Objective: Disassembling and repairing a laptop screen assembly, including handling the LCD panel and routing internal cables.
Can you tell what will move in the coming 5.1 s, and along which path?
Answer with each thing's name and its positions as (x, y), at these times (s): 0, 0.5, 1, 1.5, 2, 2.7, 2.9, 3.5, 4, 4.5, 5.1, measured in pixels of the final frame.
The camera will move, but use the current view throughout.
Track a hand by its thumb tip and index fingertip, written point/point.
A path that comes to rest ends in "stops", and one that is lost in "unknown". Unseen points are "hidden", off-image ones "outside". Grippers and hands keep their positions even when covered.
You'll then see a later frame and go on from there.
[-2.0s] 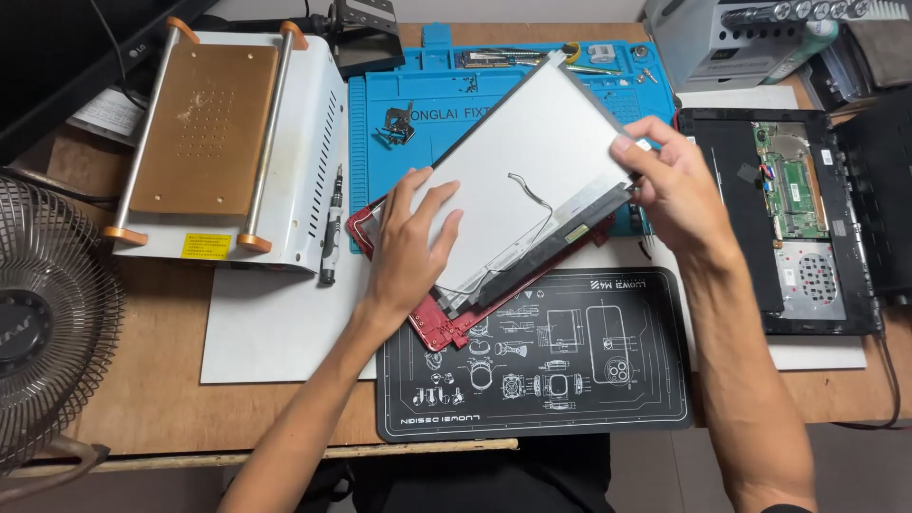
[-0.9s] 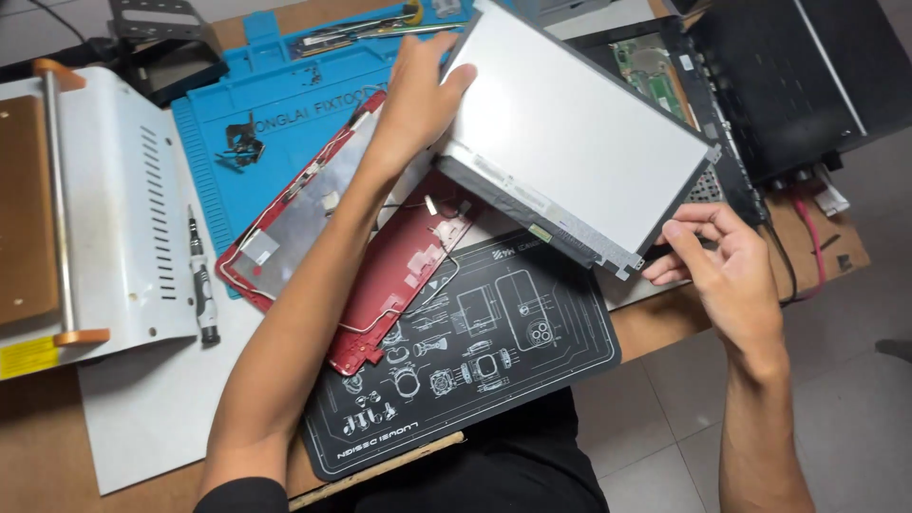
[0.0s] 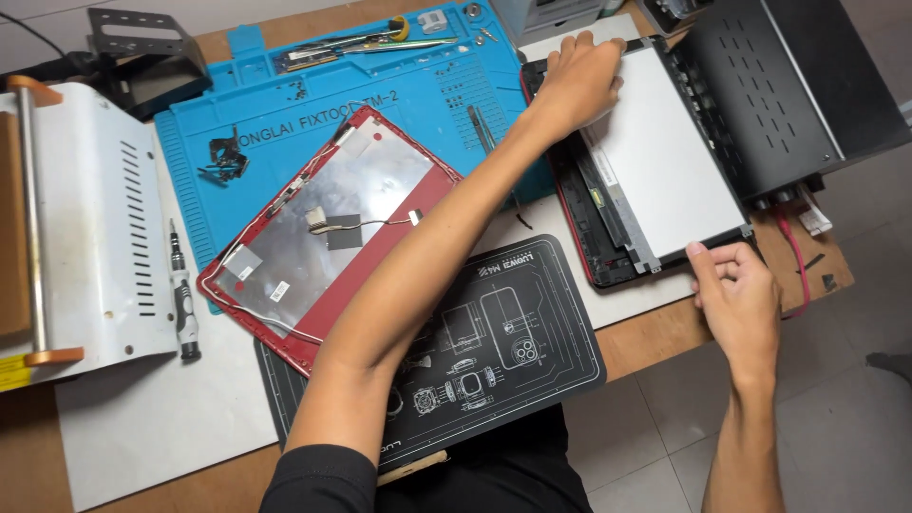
white-backed LCD panel: (664, 157) (634, 153) stops
left hand: (603, 80)/(611, 58) (329, 127)/(308, 103) (329, 184)/(307, 153) (309, 188)/(312, 170) (298, 174)/(313, 162) (299, 173)/(314, 158) (299, 173)/(316, 157) (293, 172)/(310, 154) (300, 174)/(314, 156) (302, 175)/(314, 163) (293, 181)/(313, 157)
right hand: (694, 245)/(702, 272) (411, 180)/(430, 181) (360, 130)/(377, 98) (370, 131)/(373, 115) (361, 129)/(364, 113) (337, 113)/(316, 93) (335, 131)/(315, 104) (327, 151)/(327, 141) (326, 169)/(329, 158) (316, 160)/(319, 152) (323, 155)/(325, 144)

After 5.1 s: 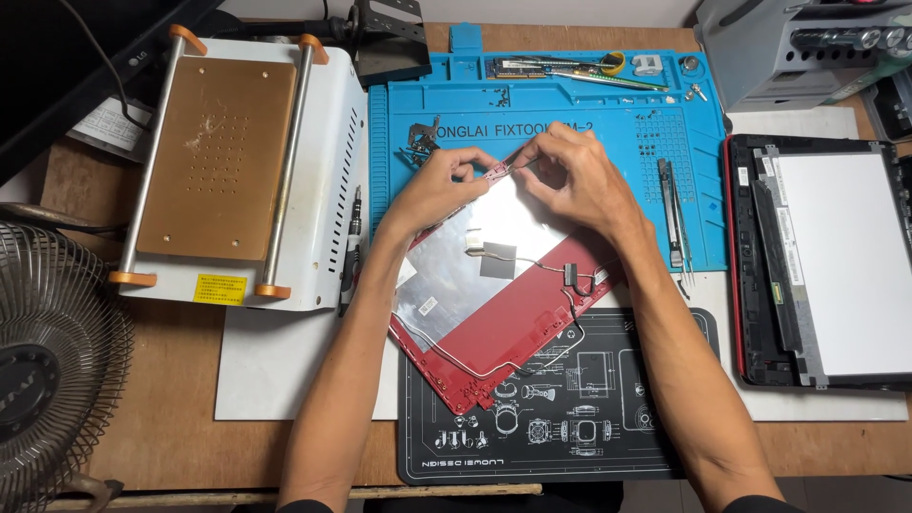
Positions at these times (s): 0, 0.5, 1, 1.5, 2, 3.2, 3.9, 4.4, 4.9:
red laptop screen back cover: (500, 275) (499, 280) (498, 283) (499, 283) (497, 284) (507, 268) (526, 277) (531, 292) (531, 293)
left hand: (482, 191)/(502, 172) (487, 183)/(497, 178) (492, 183)/(488, 184) (495, 182)/(496, 181) (490, 185)/(496, 183) (490, 168)/(491, 168) (491, 188)/(511, 164) (484, 210)/(505, 176) (494, 193)/(502, 177)
right hand: (516, 175)/(522, 165) (514, 179)/(518, 170) (509, 179)/(513, 170) (509, 177)/(513, 169) (512, 179)/(514, 169) (514, 157)/(514, 151) (519, 153)/(519, 146) (512, 170)/(508, 164) (511, 171)/(509, 163)

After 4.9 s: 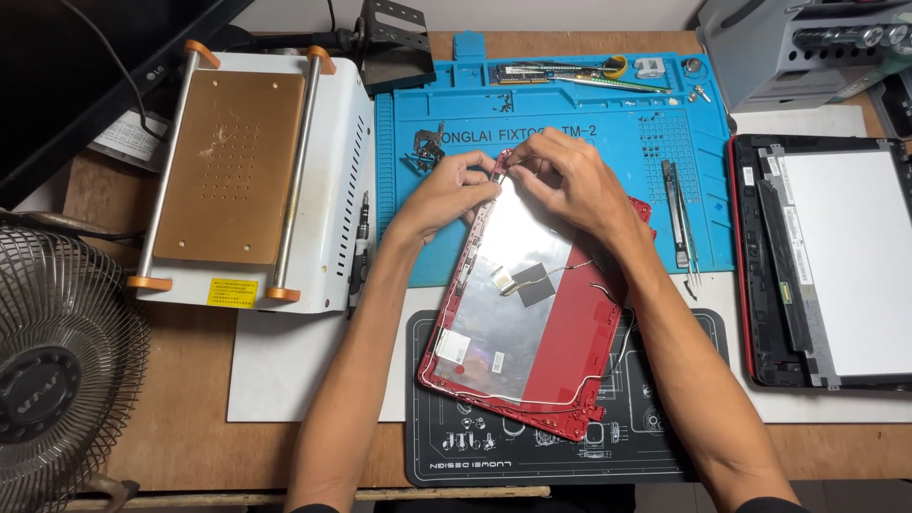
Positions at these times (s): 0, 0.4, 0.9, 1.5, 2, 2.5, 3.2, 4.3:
left hand: (498, 196)/(506, 180) (496, 198)/(507, 185) (488, 191)/(505, 179) (502, 185)/(500, 186) (497, 174)/(488, 188) (497, 189)/(504, 171) (487, 189)/(504, 172) (485, 175)/(500, 173)

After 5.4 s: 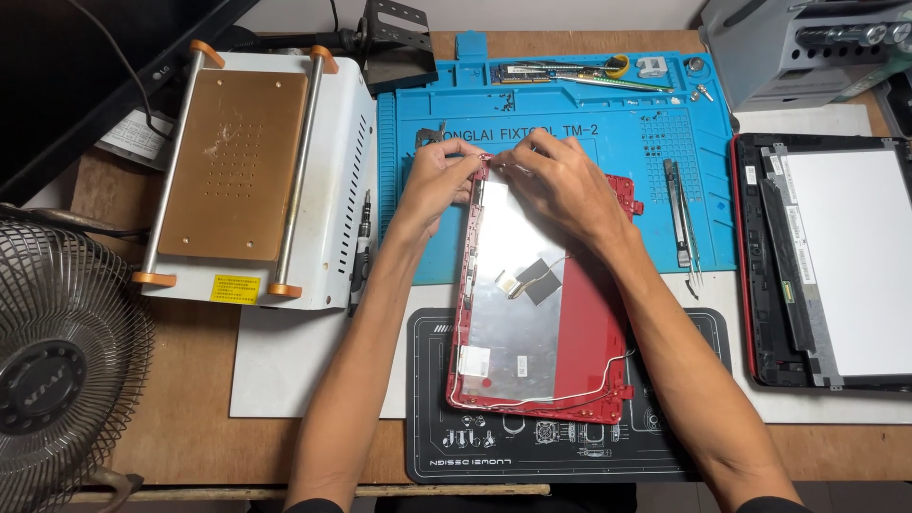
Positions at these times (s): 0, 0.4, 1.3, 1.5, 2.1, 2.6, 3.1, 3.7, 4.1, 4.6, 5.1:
left hand: (478, 166)/(491, 160) (481, 175)/(498, 169) (491, 176)/(497, 174) (492, 175)/(494, 176) (495, 179)/(495, 182) (497, 177)/(504, 176) (486, 161)/(495, 156) (479, 168)/(487, 168) (484, 169)/(486, 173) (485, 172)/(486, 176) (487, 172)/(493, 177)

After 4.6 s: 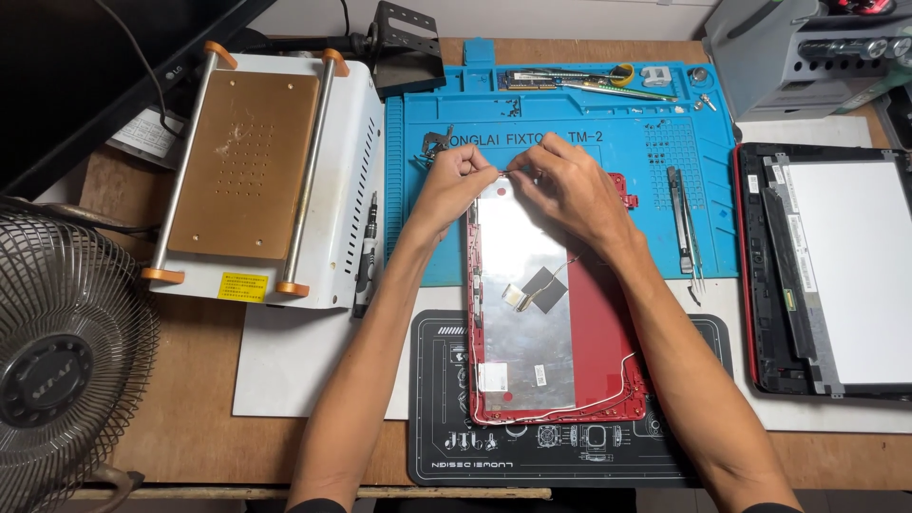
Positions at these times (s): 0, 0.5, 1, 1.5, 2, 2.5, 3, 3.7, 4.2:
left hand: (491, 176)/(492, 180) (492, 176)/(498, 181) (481, 173)/(503, 177) (497, 176)/(508, 175) (498, 179)/(507, 174) (502, 181)/(503, 182) (497, 173)/(508, 167) stops
right hand: (518, 179)/(517, 171) (517, 179)/(515, 173) (520, 180)/(516, 171) (517, 183)/(515, 177) (517, 194)/(518, 193) (513, 185)/(515, 183) (516, 183)/(519, 179) stops

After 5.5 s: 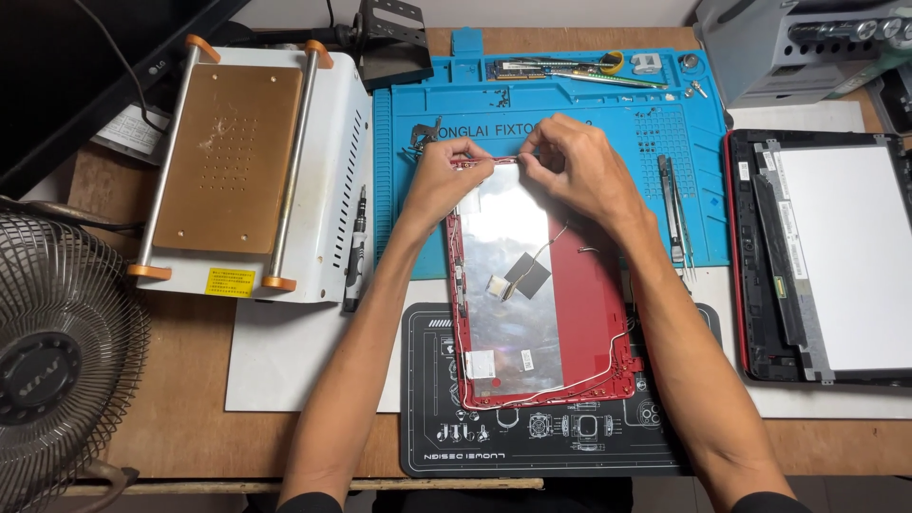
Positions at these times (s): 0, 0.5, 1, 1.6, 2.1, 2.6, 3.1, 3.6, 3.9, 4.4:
left hand: (497, 166)/(493, 162) (501, 162)/(492, 164) (498, 167)/(495, 167) (495, 170)/(494, 175) (481, 168)/(489, 172) (486, 169)/(487, 175) (486, 173)/(484, 177) (485, 176)/(495, 178) (488, 172)/(495, 175) (488, 175)/(489, 180)

